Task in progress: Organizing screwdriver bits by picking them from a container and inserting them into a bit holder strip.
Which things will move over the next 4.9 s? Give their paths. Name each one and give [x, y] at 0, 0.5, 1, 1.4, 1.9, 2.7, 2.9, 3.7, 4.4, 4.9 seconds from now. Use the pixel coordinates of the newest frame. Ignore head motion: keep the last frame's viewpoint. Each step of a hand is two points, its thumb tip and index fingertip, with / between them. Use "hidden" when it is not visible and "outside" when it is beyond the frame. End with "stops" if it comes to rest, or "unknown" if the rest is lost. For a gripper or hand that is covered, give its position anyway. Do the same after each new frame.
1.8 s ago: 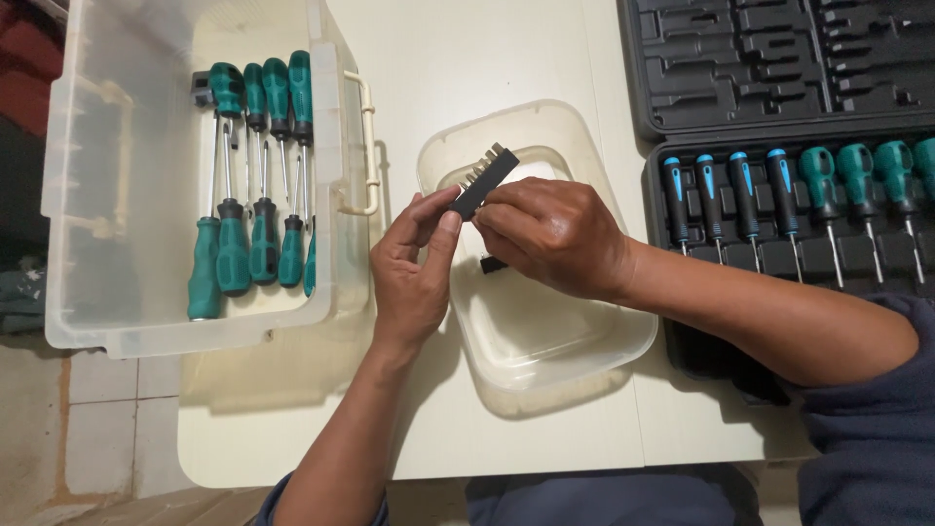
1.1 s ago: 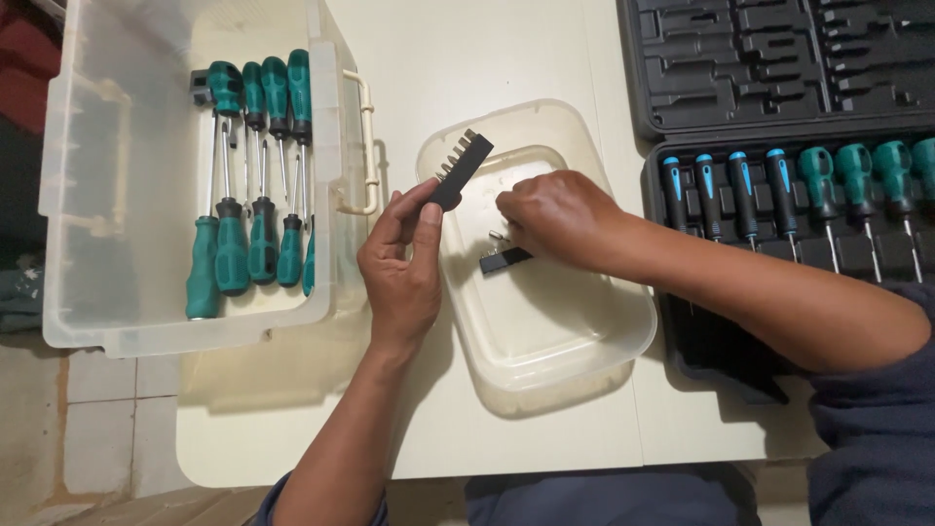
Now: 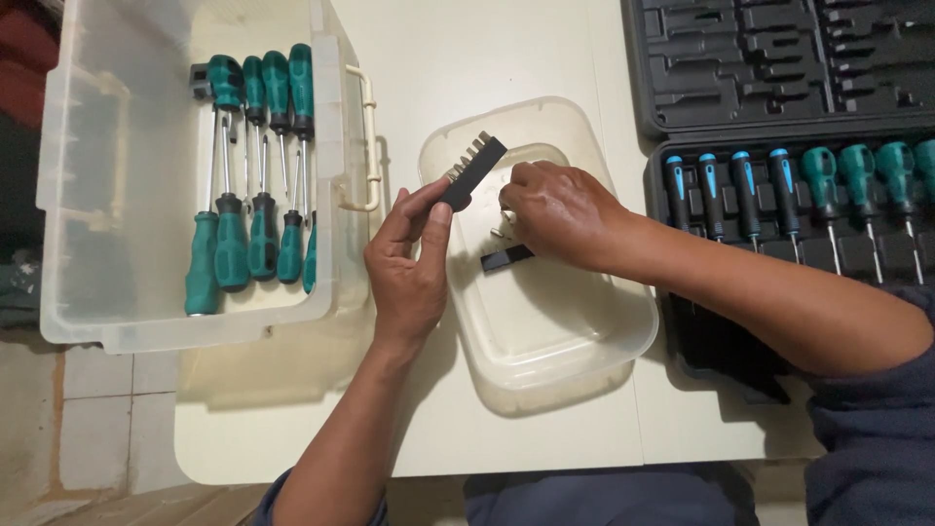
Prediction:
black bit holder strip: [472, 174] [473, 175] [481, 178] [487, 182] [498, 203] [494, 214] [490, 190] [468, 172] [470, 166] [479, 168]
left hand: [444, 206]/[447, 181] [444, 207]/[447, 180] [449, 210]/[455, 183] [456, 213]/[461, 186] [477, 224]/[484, 200] [480, 227]/[485, 195] [452, 214]/[455, 178] [426, 206]/[427, 163] [435, 207]/[431, 165] [456, 213]/[446, 164]
right hand: [524, 210]/[521, 212] [501, 215]/[492, 212] [486, 218]/[486, 216] [492, 219]/[482, 216] [496, 216]/[488, 201] [497, 222]/[494, 209] [508, 181]/[502, 151] [545, 193]/[535, 201] [488, 212]/[495, 214] [484, 212]/[486, 206]

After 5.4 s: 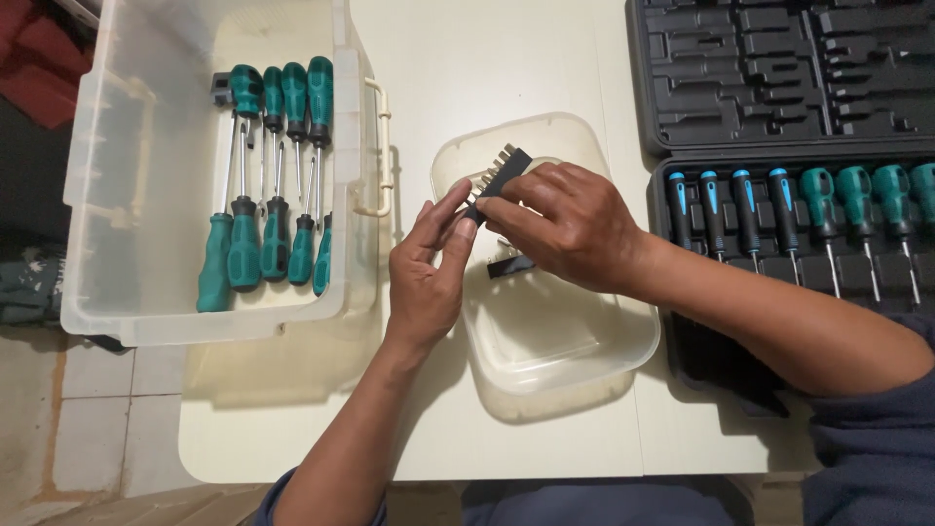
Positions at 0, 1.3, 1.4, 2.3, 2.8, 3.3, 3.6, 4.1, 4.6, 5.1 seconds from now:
silver screwdriver bit: [515, 229] [515, 229] [515, 229] [498, 224] [486, 221] [477, 219] [472, 215] [463, 208] [464, 205] hidden
left hand: [472, 225]/[466, 182] [453, 222]/[447, 174] [449, 220]/[443, 173] [438, 214]/[438, 173] [450, 215]/[442, 172] [466, 219]/[455, 176] [465, 219]/[459, 176] [474, 226]/[472, 184] [465, 221]/[464, 181] [455, 216]/[451, 175]
right hand: [488, 213]/[483, 208] [521, 230]/[530, 231] [532, 226]/[535, 231] [526, 225]/[520, 219] [494, 230]/[501, 229] [484, 227]/[493, 228] [491, 226]/[484, 226] [491, 213]/[465, 203] [486, 215]/[468, 204] [519, 236]/[523, 244]

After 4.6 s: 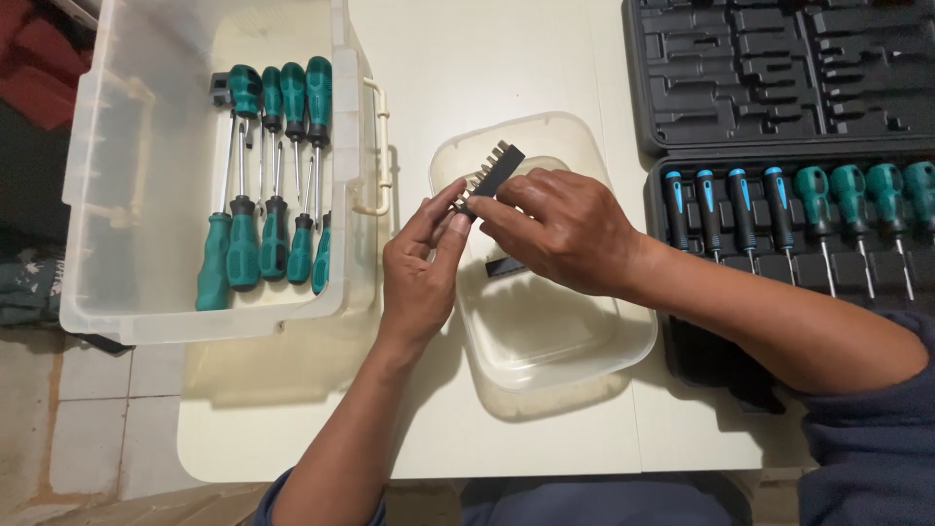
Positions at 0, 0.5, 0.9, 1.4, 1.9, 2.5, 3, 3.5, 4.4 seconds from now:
black bit holder strip: [492, 178] [480, 175] [479, 174] [476, 174] [476, 174] [479, 174] [487, 177] [498, 177] [501, 206]
silver screwdriver bit: hidden hidden hidden hidden [469, 226] [466, 225] [468, 228] [457, 211] hidden
left hand: [464, 220]/[462, 180] [453, 214]/[450, 174] [453, 215]/[452, 174] [445, 212]/[444, 173] [444, 211]/[444, 173] [445, 212]/[444, 173] [455, 216]/[454, 176] [466, 221]/[466, 181] [473, 228]/[475, 184]
right hand: [484, 213]/[466, 203] [517, 235]/[521, 243] [510, 224]/[514, 238] [503, 235]/[497, 236] [483, 238]/[485, 241] [479, 235]/[479, 238] [477, 230]/[468, 219] [471, 220]/[462, 201] [494, 218]/[496, 192]

